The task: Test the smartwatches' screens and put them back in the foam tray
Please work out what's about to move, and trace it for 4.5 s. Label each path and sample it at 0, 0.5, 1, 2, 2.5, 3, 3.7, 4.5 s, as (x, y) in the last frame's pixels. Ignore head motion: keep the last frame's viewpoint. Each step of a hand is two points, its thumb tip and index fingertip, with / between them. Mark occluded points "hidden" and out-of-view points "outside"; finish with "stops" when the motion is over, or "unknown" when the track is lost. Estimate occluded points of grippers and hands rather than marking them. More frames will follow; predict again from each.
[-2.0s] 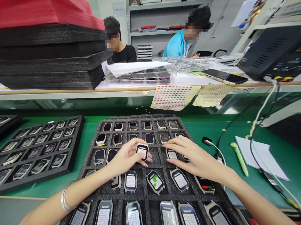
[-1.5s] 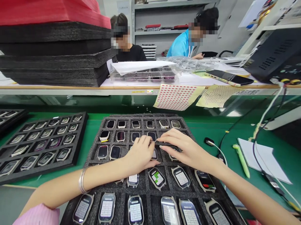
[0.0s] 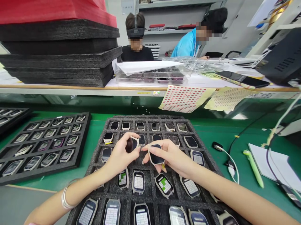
silver smartwatch: (132, 145) (131, 146) (132, 150) (133, 151) (132, 151) (138, 153) (137, 147) (137, 149)
silver smartwatch: (156, 154) (153, 149) (153, 151) (155, 153) (157, 153) (159, 159) (157, 147) (157, 147)
left hand: (139, 146)/(139, 137) (137, 148)/(137, 134) (138, 154)/(140, 141) (138, 155)/(141, 143) (138, 154)/(140, 143) (147, 156)/(138, 137) (140, 155)/(141, 136) (143, 148)/(144, 140)
right hand: (149, 146)/(143, 150) (156, 149)/(145, 135) (157, 149)/(145, 141) (159, 154)/(147, 143) (160, 156)/(147, 144) (169, 162)/(147, 147) (156, 160)/(150, 137) (160, 149)/(151, 133)

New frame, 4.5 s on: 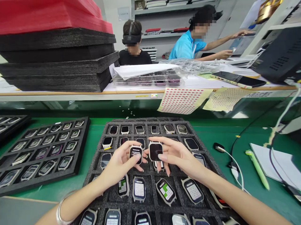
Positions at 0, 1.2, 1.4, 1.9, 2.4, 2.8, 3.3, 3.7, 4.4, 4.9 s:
silver smartwatch: (156, 152) (153, 154) (154, 156) (157, 155) (155, 155) (154, 158) (152, 158) (153, 151) (156, 155) (152, 157)
left hand: (141, 154)/(142, 144) (137, 160)/(139, 150) (136, 161)/(139, 151) (137, 160)/(140, 149) (137, 161)/(138, 150) (137, 160)/(139, 150) (140, 159)/(139, 144) (136, 155)/(140, 139) (137, 160)/(142, 144) (134, 157)/(137, 143)
right hand: (159, 154)/(149, 137) (157, 155)/(147, 142) (157, 155)/(147, 142) (158, 154)/(147, 139) (155, 153)/(147, 139) (155, 158)/(144, 144) (156, 157)/(144, 142) (156, 155)/(147, 137) (154, 154)/(149, 143) (151, 170)/(145, 148)

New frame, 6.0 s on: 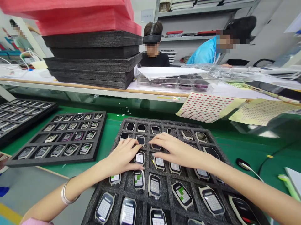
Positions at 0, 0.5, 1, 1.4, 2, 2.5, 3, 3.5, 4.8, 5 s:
silver smartwatch: hidden (123, 152) (126, 146) (137, 144) (139, 147) (138, 147) (138, 149) (138, 149) (141, 145) (141, 145)
silver smartwatch with yellow tag: (124, 136) (123, 134) (151, 126) (151, 137) (157, 141) (155, 145) (155, 147) (154, 148) (159, 143) (160, 143)
left hand: (143, 166)/(143, 148) (126, 151)/(124, 146) (130, 139)/(134, 140) (146, 145)/(145, 140) (145, 151)/(144, 138) (143, 150)/(144, 139) (143, 152)/(144, 141) (143, 152)/(145, 142) (146, 153)/(144, 135) (146, 154)/(144, 136)
right hand: (154, 155)/(148, 145) (120, 138)/(124, 134) (147, 127)/(146, 125) (154, 137)/(148, 129) (160, 138)/(150, 131) (158, 142)/(148, 135) (157, 144)/(148, 139) (157, 144)/(148, 139) (158, 155)/(154, 138) (160, 154)/(156, 137)

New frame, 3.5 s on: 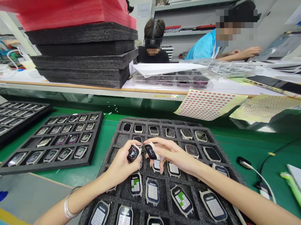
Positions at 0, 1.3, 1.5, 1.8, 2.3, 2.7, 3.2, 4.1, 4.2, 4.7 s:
silver smartwatch: (134, 154) (136, 149) (137, 149) (138, 150) (136, 151) (135, 152) (126, 151) (121, 153) (121, 154) (118, 155)
silver smartwatch with yellow tag: (151, 151) (156, 146) (158, 146) (159, 147) (156, 142) (156, 145) (156, 144) (160, 143) (161, 142) (164, 139)
silver smartwatch: (137, 139) (137, 139) (137, 139) (137, 139) (137, 139) (137, 139) (137, 139) (141, 140) (140, 139) (144, 142)
left hand: (139, 156)/(141, 144) (143, 157)/(140, 137) (143, 158)/(141, 138) (143, 156)/(142, 140) (140, 148)/(141, 141) (140, 150)/(140, 141) (130, 157)/(131, 141) (145, 141)/(142, 140) (147, 140)/(143, 142) (154, 143)/(150, 134)
right hand: (153, 148)/(144, 142) (155, 159)/(151, 140) (157, 158)/(153, 139) (159, 160)/(154, 140) (159, 147)/(151, 133) (157, 156)/(150, 132) (158, 156)/(152, 135) (164, 144)/(155, 129) (165, 142)/(156, 128) (168, 141)/(159, 129)

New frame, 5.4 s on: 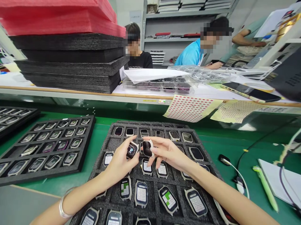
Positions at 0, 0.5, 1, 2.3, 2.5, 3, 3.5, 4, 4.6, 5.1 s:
silver smartwatch with yellow tag: (147, 148) (149, 149) (158, 156) (149, 153) (148, 151) (147, 147) (149, 148) (140, 141) (124, 142) (124, 143)
silver smartwatch: (132, 150) (133, 153) (132, 155) (128, 152) (129, 151) (132, 148) (133, 150) (125, 149) (114, 149) (113, 142)
left hand: (137, 152)/(137, 136) (137, 156)/(139, 141) (136, 155)/(137, 141) (132, 154)/(134, 138) (136, 154)/(135, 136) (133, 150)/(136, 138) (134, 152)/(138, 141) (128, 151)/(131, 139) (119, 150)/(121, 139) (119, 149)/(118, 130)
right hand: (151, 148)/(143, 137) (152, 151)/(143, 142) (157, 157)/(144, 144) (155, 153)/(144, 143) (153, 151)/(143, 140) (150, 150)/(143, 137) (149, 147)/(145, 135) (141, 149)/(138, 131) (128, 148)/(123, 138) (125, 152)/(124, 139)

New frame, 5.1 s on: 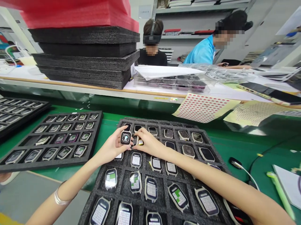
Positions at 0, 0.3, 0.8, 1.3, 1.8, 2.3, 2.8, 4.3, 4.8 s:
silver smartwatch: (126, 137) (129, 140) (145, 146) (142, 149) (143, 153) (144, 154) (144, 153) (144, 147) (144, 148)
silver smartwatch: (153, 144) (154, 146) (168, 143) (168, 151) (169, 154) (169, 156) (169, 156) (167, 149) (167, 151)
left hand: (131, 145)/(130, 126) (136, 148)/(133, 129) (153, 151)/(153, 137) (149, 151)/(148, 138) (149, 156)/(151, 144) (150, 158)/(153, 144) (149, 157)/(152, 144) (145, 147)/(147, 135) (145, 148)/(148, 137)
right hand: (134, 148)/(134, 136) (151, 144)/(151, 142) (161, 140)/(158, 139) (168, 151)/(160, 141) (169, 153)/(159, 143) (168, 156)/(157, 147) (168, 156)/(157, 146) (166, 151)/(157, 138) (162, 154)/(156, 140)

